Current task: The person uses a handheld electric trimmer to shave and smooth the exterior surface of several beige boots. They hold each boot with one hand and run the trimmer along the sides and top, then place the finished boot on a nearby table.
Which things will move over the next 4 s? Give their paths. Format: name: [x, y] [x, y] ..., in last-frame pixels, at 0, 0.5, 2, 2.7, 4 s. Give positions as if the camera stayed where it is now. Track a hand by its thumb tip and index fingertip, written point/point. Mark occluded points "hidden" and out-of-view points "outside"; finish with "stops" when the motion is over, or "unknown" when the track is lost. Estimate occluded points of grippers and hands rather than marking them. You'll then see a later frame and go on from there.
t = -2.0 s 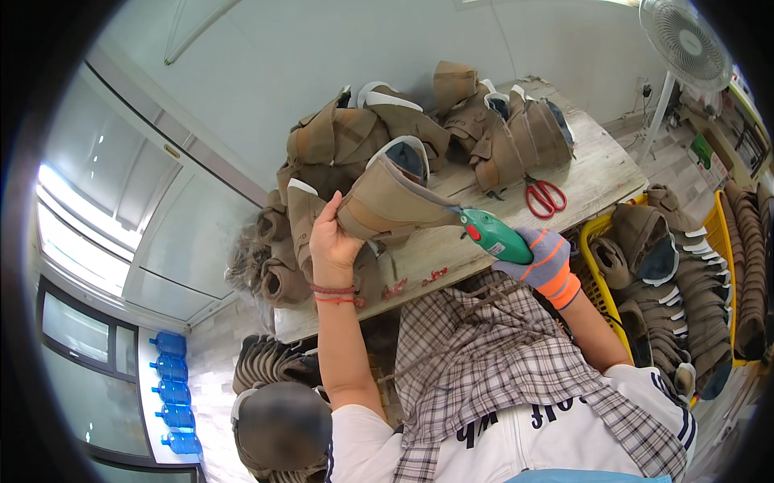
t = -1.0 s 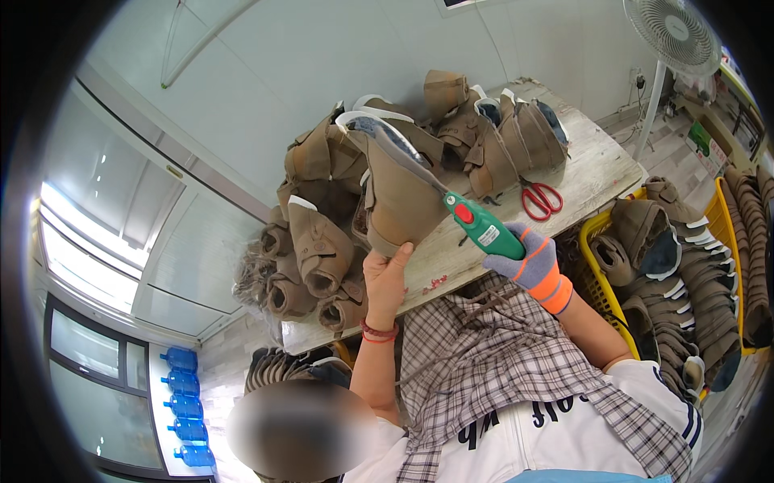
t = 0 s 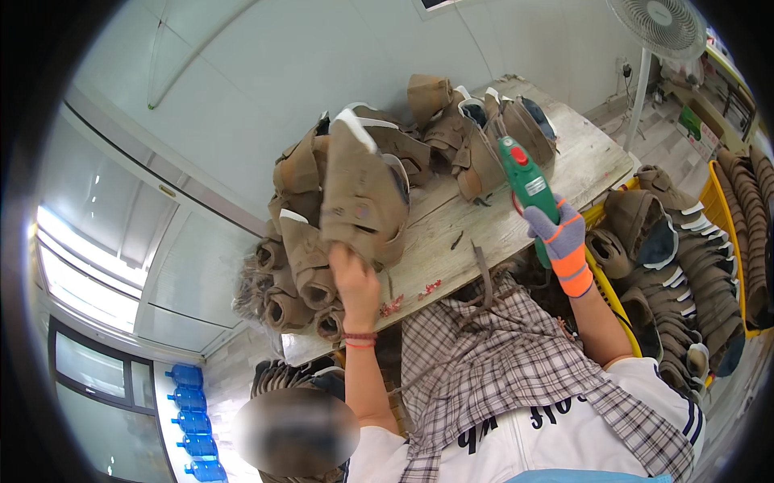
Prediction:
green electric trimmer: [528, 187] [567, 183] [490, 239] [484, 224] [518, 185]
beige boot: [476, 159] [482, 160] [382, 206] [397, 188] [450, 186]
left hand: [364, 263]/[360, 253] [480, 197]/[469, 192] [337, 206]/[350, 194] [370, 222]/[370, 195] [430, 279]/[434, 269]
right hand: [524, 211]/[531, 204] [561, 200]/[565, 201] [495, 268]/[509, 240] [485, 259]/[500, 226] [518, 212]/[524, 206]

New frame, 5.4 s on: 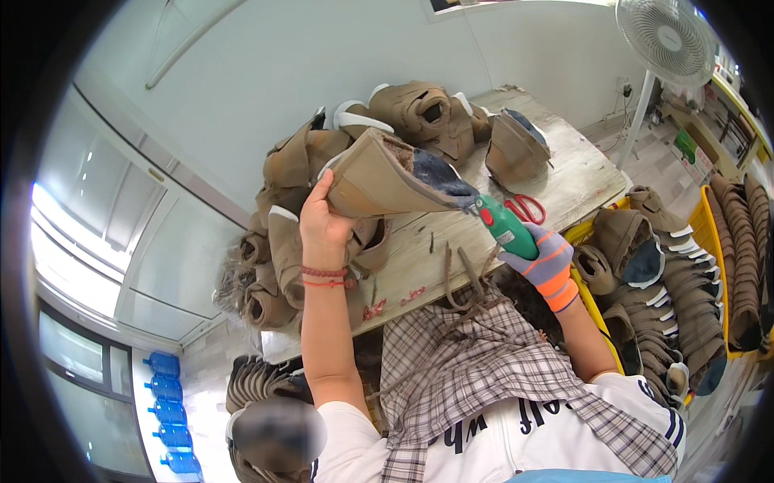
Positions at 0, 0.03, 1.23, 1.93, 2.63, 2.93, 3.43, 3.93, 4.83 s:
green electric trimmer: [505, 228] [502, 230] [486, 228] [492, 208] [518, 199] [541, 188] [586, 187] [592, 191] [486, 255]
beige boot: [387, 179] [384, 181] [396, 170] [414, 162] [444, 163] [459, 173] [383, 88] [394, 87] [394, 87]
beige boot: [514, 155] [514, 155] [514, 155] [514, 155] [514, 155] [514, 155] [514, 155] [519, 145] [360, 233]
left hand: [327, 172]/[340, 163] [321, 175]/[334, 167] [343, 191]/[353, 169] [413, 229]/[413, 216] [430, 267]/[430, 263] [436, 269]/[441, 259] [388, 121]/[383, 110] [500, 164]/[491, 165] [305, 225]/[317, 214]
right hand: [505, 253]/[524, 227] [502, 257]/[521, 230] [485, 260]/[503, 228] [488, 244]/[502, 222] [519, 224]/[519, 223] [542, 207]/[538, 211] [587, 202]/[578, 212] [591, 205]/[586, 214] [488, 280]/[506, 246]

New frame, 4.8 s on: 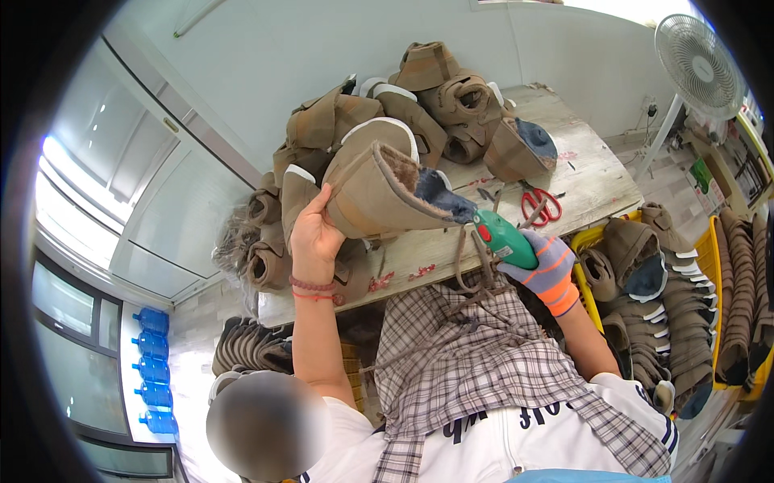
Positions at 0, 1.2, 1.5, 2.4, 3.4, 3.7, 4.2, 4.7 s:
green electric trimmer: [503, 239] [489, 235] [490, 220] [510, 199] [567, 182] [592, 190] [585, 198] [516, 229]
beige boot: [387, 196] [401, 175] [409, 155] [428, 144] [379, 63] stops
beige boot: [520, 151] [520, 151] [520, 151] [520, 151] [520, 151] [520, 151] [498, 140] [403, 171]
left hand: [325, 186]/[338, 176] [342, 195]/[346, 171] [372, 206]/[366, 172] [421, 247]/[432, 236] [384, 112]/[371, 105] [460, 163]/[460, 170] [456, 125]/[463, 121] [340, 154]/[356, 150]
right hand: [502, 265]/[524, 233] [487, 267]/[507, 231] [487, 258]/[503, 222] [507, 234]/[514, 218] [563, 205]/[561, 203] [587, 209]/[583, 212] [574, 219]/[590, 211] [515, 257]/[537, 227]

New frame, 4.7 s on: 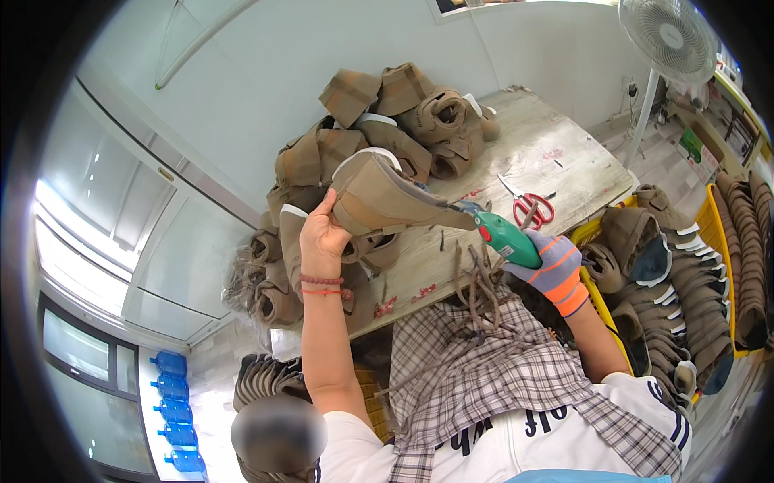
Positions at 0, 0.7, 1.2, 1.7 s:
green electric trimmer: [507, 239] [499, 237] [494, 228] [489, 217]
beige boot: [389, 199] [390, 196] [396, 187] [399, 167]
left hand: [328, 190]/[343, 184] [343, 191]/[353, 184] [342, 191]/[355, 175] [361, 210]/[362, 179]
right hand: [509, 267]/[527, 234] [502, 268]/[518, 230] [497, 256]/[518, 221] [488, 256]/[503, 216]

